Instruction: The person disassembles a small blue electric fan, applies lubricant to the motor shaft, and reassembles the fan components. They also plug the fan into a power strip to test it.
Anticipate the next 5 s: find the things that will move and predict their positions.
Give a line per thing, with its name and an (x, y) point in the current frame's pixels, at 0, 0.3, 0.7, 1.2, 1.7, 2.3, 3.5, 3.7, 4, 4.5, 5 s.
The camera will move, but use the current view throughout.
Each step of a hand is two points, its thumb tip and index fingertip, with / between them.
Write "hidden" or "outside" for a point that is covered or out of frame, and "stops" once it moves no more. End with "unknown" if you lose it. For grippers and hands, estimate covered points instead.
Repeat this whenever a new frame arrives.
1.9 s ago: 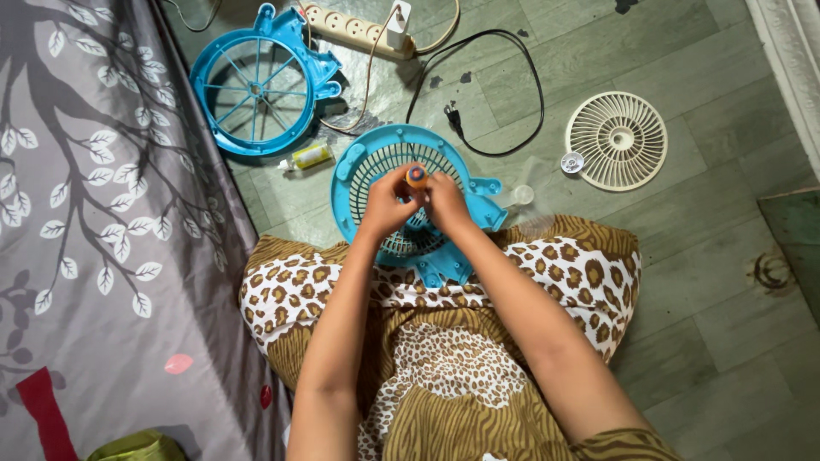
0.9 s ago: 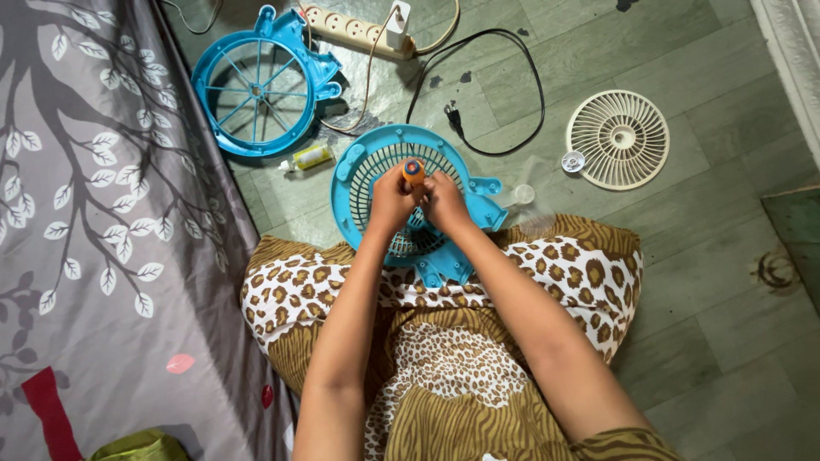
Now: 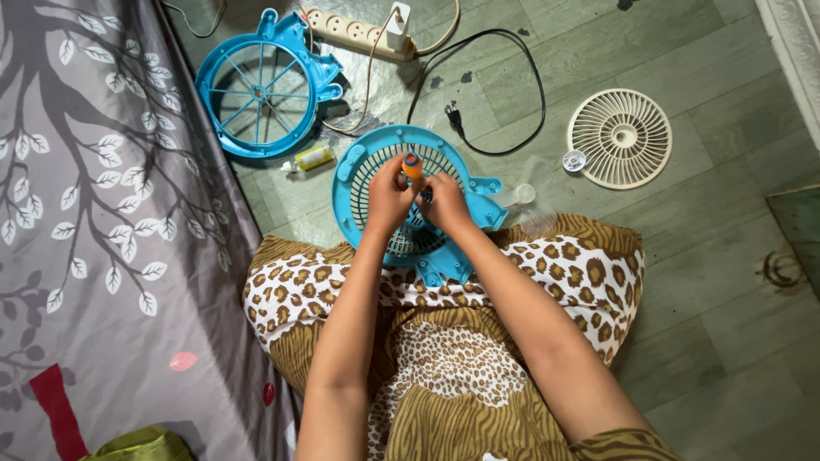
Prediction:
orange-handled screwdriver: (413, 168) (412, 179) (403, 175) (407, 169) (402, 181) (392, 177) (370, 191) (375, 191) stops
left hand: (424, 181)/(413, 159) (421, 187)/(421, 172) (427, 186)/(410, 175) (418, 182)/(411, 172) (418, 190)/(414, 176) (418, 182)/(403, 177) (390, 189)/(380, 184) (396, 189)/(384, 185) stops

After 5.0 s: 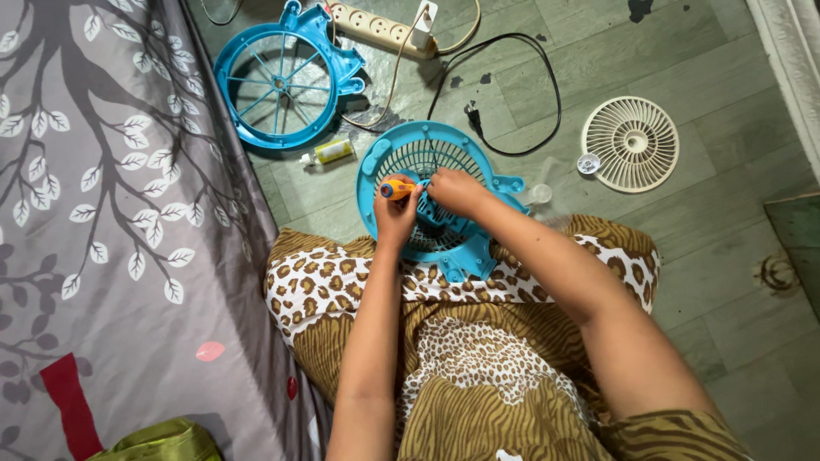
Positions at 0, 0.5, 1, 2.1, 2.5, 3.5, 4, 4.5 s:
orange-handled screwdriver: (398, 190) (400, 190) (401, 191) (397, 192) (406, 198) (512, 181) (523, 178) (534, 171)
blue fan body with motor housing: (428, 195) (429, 194) (431, 193) (434, 197) (441, 203) (471, 197) stops
small white round fan cap: (588, 164) (588, 164) (588, 164) (588, 164) (588, 164) (588, 164) (588, 164) (579, 179)
small metal screw: hidden hidden hidden hidden hidden (572, 177) (602, 181) hidden
left hand: (421, 186)/(410, 183) (422, 186)/(411, 184) (423, 186)/(412, 184) (421, 189)/(409, 185) (426, 192)/(418, 187) (532, 183)/(527, 175) (542, 178)/(537, 171) (554, 171)/(548, 164)
right hand: (437, 193)/(441, 193) (447, 187)/(448, 187) (442, 188)/(442, 190) (462, 185)/(455, 177) (477, 199)/(474, 194) (578, 183)/(582, 180) (597, 180)/(601, 179) (581, 181)/(584, 179)

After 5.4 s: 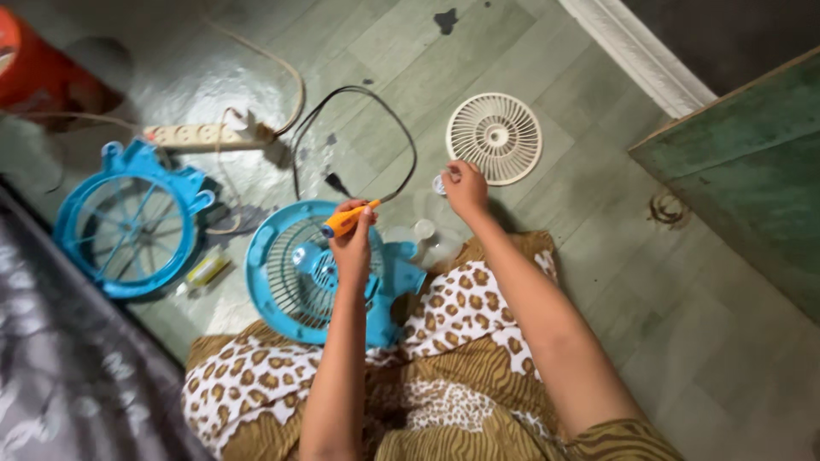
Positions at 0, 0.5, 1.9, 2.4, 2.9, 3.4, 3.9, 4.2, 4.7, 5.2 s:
orange-handled screwdriver: (348, 219) (261, 280) (354, 250) (352, 251) (340, 269) hidden hidden hidden hidden hidden
blue fan body with motor housing: (320, 273) (322, 269) (344, 256) (362, 245) (366, 250) (373, 242) (367, 241) (361, 246) (352, 249) (352, 250)
left hand: (366, 211)/(361, 205) (275, 265)/(270, 260) (356, 267)/(347, 236) (344, 262)/(340, 244) (354, 265)/(351, 247) (368, 268)/(368, 257) (364, 253)/(359, 246) (365, 262)/(363, 245) (364, 262)/(359, 246) (362, 263)/(356, 254)
right hand: (443, 174)/(449, 167) (372, 228)/(373, 212) (341, 257)/(345, 240) (342, 262)/(347, 241) (336, 283)/(334, 262) (342, 280)/(338, 265) (356, 279)/(354, 277) (353, 256)/(347, 244) (355, 258)/(348, 251) (349, 262)/(349, 249)

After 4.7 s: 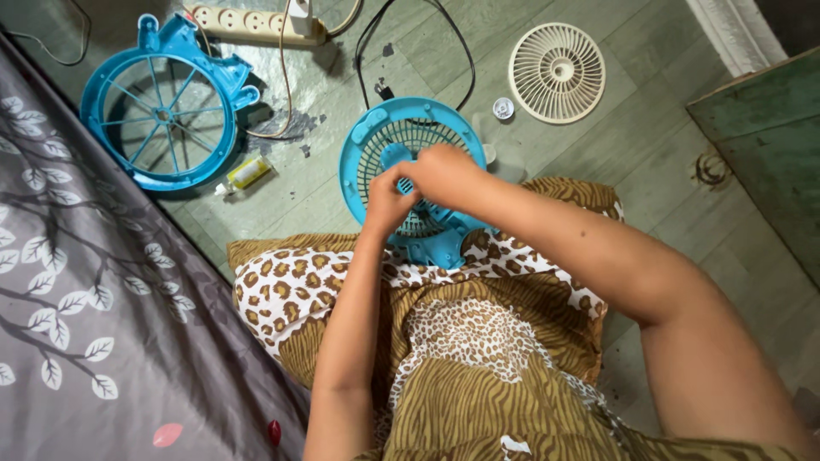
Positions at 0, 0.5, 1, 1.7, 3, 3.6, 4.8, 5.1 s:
left hand: (422, 189)/(420, 171) (420, 190)/(415, 180) (414, 196)/(413, 182) (409, 197)/(409, 174) (412, 190)/(407, 177) (412, 184)/(404, 170) (406, 191)/(408, 182) (419, 187)/(417, 175)
right hand: (417, 183)/(410, 174) (412, 185)/(413, 172) (413, 188)/(410, 186) (410, 187)/(409, 183) (413, 185)/(400, 173) (396, 181)/(400, 171) (414, 189)/(414, 185) (415, 180)/(415, 174)

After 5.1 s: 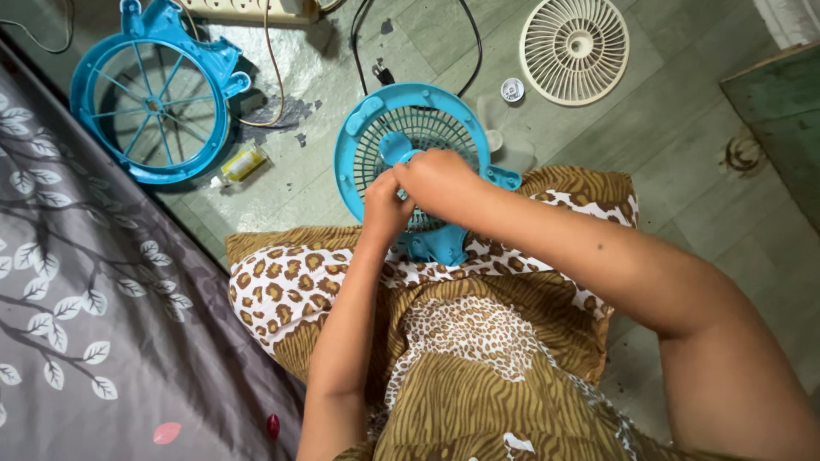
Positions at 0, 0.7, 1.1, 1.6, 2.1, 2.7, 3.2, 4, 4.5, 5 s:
left hand: (415, 190)/(413, 178) (418, 197)/(417, 183) (398, 199)/(405, 175) (412, 196)/(408, 180) (408, 197)/(409, 183) (402, 199)/(404, 186) (401, 201)/(403, 185) (399, 197)/(400, 184) (402, 199)/(401, 182) (408, 189)/(403, 179)
right hand: (410, 184)/(411, 177) (411, 192)/(410, 183) (407, 206)/(411, 203) (412, 191)/(412, 186) (414, 204)/(414, 195) (400, 207)/(406, 203) (397, 216)/(404, 207) (397, 208)/(400, 203) (401, 195)/(397, 186) (402, 193)/(405, 178)

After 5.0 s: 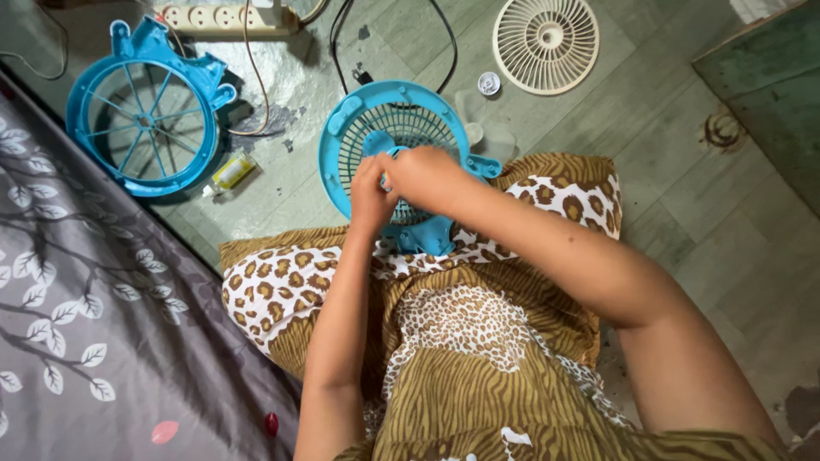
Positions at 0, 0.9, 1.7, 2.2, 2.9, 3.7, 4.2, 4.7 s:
orange-handled screwdriver: hidden hidden (399, 173) (394, 166) (392, 169) (402, 155) (400, 153) (397, 167)
left hand: (397, 179)/(391, 169) (396, 182)/(392, 166) (398, 186)/(399, 164) (399, 180)/(395, 157) (397, 183)/(398, 165) (398, 172)/(398, 146) (395, 174)/(392, 151) (396, 180)/(394, 154)
right hand: (391, 182)/(393, 167) (391, 183)/(382, 169) (399, 185)/(392, 164) (393, 179)/(394, 160) (385, 187)/(400, 161) (398, 169)/(389, 144) (399, 168)/(384, 143) (391, 179)/(393, 156)

